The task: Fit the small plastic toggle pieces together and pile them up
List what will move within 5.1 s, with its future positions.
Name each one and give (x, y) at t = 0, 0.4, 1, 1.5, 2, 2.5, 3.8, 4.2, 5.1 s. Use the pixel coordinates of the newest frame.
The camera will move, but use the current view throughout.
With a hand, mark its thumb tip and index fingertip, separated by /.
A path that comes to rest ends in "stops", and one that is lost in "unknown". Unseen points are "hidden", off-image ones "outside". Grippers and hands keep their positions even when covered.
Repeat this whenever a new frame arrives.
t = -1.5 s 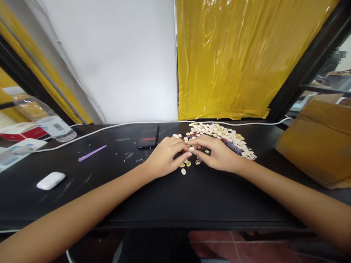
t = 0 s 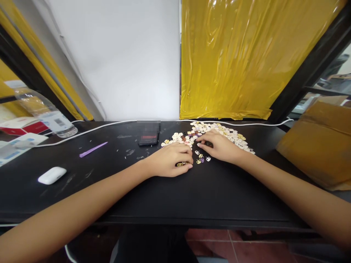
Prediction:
white oval button: hidden hidden (193, 149) (191, 150) (189, 151) (191, 154) (184, 145) (184, 146) (185, 143)
left hand: (191, 165)/(193, 167) (190, 162)/(193, 164) (194, 153)/(192, 154) (190, 154)/(190, 156) (187, 153)/(186, 156) (192, 156)/(189, 160) (188, 146)/(188, 142) stops
right hand: (200, 146)/(198, 145) (204, 149)/(202, 149) (193, 152)/(196, 151) (192, 154)/(195, 153) (192, 151)/(195, 151) (194, 155)/(197, 160) (221, 137)/(223, 139) (226, 139)/(227, 141) (200, 148)/(198, 151)

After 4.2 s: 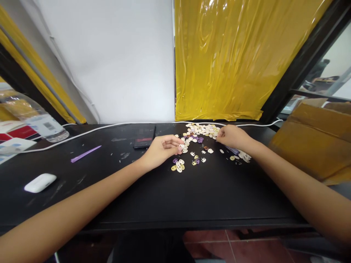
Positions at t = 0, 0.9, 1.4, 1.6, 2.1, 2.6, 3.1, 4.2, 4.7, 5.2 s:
white oval button: hidden hidden hidden hidden hidden hidden (190, 163) (181, 145) (181, 145) (182, 152)
left hand: (182, 149)/(184, 145) (183, 148)/(183, 143) (183, 146)/(182, 143) (184, 146)/(182, 143) (187, 149)/(183, 147) (189, 160)/(194, 159) (190, 164)/(194, 164) (185, 147)/(183, 142) (184, 148)/(183, 143) (185, 155)/(187, 151)
right hand: (220, 139)/(221, 142) (196, 149)/(193, 152) (195, 149)/(194, 152) (196, 149)/(193, 153) (193, 150)/(192, 154) (196, 144)/(196, 146) (196, 144)/(196, 146) (194, 149)/(188, 150) (193, 149)/(187, 151) (195, 155)/(192, 157)

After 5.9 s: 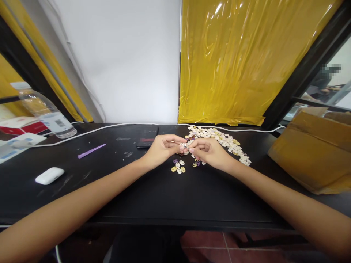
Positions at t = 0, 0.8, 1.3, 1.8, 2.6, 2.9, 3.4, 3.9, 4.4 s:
white oval button: (182, 146) (185, 148) (184, 157) hidden hidden hidden hidden hidden hidden
thin pointed pick: (189, 148) (192, 146) (198, 142) hidden hidden hidden hidden hidden (210, 143)
dark brown oval button: hidden hidden hidden (207, 151) (207, 151) (207, 153) (210, 152) (191, 149) (189, 155)
left hand: (186, 149)/(187, 142) (188, 153)/(188, 145) (179, 155)/(187, 160) (178, 152)/(186, 155) (178, 154)/(187, 154) (180, 152)/(185, 154) (179, 150)/(186, 150) (188, 154)/(192, 152) (191, 158)/(190, 155)
right hand: (188, 151)/(188, 154) (190, 150)/(191, 151) (200, 150)/(199, 151) unknown

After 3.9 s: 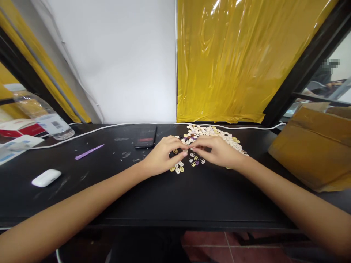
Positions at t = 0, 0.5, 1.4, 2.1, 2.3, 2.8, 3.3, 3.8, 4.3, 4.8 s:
small oval button: hidden hidden hidden (205, 152) (203, 153) (206, 150) (189, 156) (189, 153) (182, 162) hidden
left hand: (186, 154)/(190, 151) (189, 158)/(188, 154) (180, 154)/(182, 158) (181, 153)/(184, 157) (181, 153)/(184, 157) (181, 153)/(184, 157) (188, 159)/(189, 159) (187, 156)/(186, 159) (177, 164)/(175, 165) (180, 156)/(185, 157)
right hand: (197, 150)/(191, 151) (192, 159)/(192, 160) (213, 165)/(215, 161) (210, 152)/(210, 150) (205, 156)/(204, 154) (210, 154)/(209, 152) (193, 161)/(194, 159) (193, 157)/(195, 155) (200, 155)/(193, 155) (198, 153)/(194, 155)

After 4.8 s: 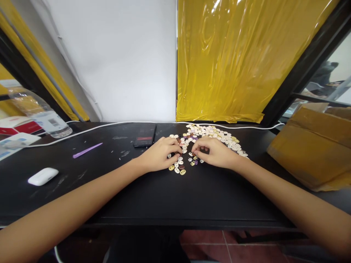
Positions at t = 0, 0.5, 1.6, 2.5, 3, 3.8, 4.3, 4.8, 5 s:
dark brown oval button: hidden (180, 154) (188, 154) hidden hidden hidden hidden hidden hidden
pale yellow oval button: hidden hidden hidden hidden (178, 148) (191, 154) (189, 152) (186, 153) (184, 158)
left hand: (179, 156)/(184, 156) (179, 156)/(182, 155) (186, 155)/(187, 156) (174, 152)/(178, 152) (178, 148)/(180, 150) (187, 156)/(191, 159) (186, 152)/(189, 153) (185, 154)/(187, 155) (180, 155)/(184, 159)
right hand: (197, 153)/(193, 155) (195, 153)/(192, 155) (193, 157)/(193, 160) (201, 152)/(200, 153) (198, 153)/(197, 155) (194, 156)/(193, 158) (192, 156)/(194, 160) (197, 157)/(200, 161) (201, 155)/(205, 159)

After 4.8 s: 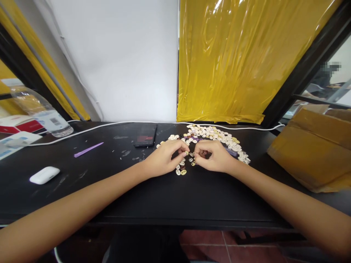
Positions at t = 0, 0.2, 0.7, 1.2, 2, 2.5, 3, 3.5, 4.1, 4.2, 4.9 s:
pale yellow oval button: (188, 153) (185, 158) (189, 163) (189, 163) (189, 163) hidden hidden hidden hidden hidden hidden
white oval button: hidden hidden (171, 156) (174, 153) (179, 157) (184, 156) stops
left hand: (186, 154)/(188, 156) (181, 155)/(185, 159) (169, 154)/(174, 152) (170, 152)/(176, 155) (176, 157)/(185, 159) (184, 159)/(191, 159) (186, 156)/(192, 152) (184, 158)/(195, 150) (186, 162)/(186, 162) stops
right hand: (198, 157)/(201, 161) (202, 155)/(206, 159) (196, 150)/(209, 156) (196, 151)/(206, 158) (195, 152)/(206, 159) (190, 164)/(192, 166) (189, 159)/(191, 163) (193, 157)/(192, 160) (191, 158)/(190, 161) stops

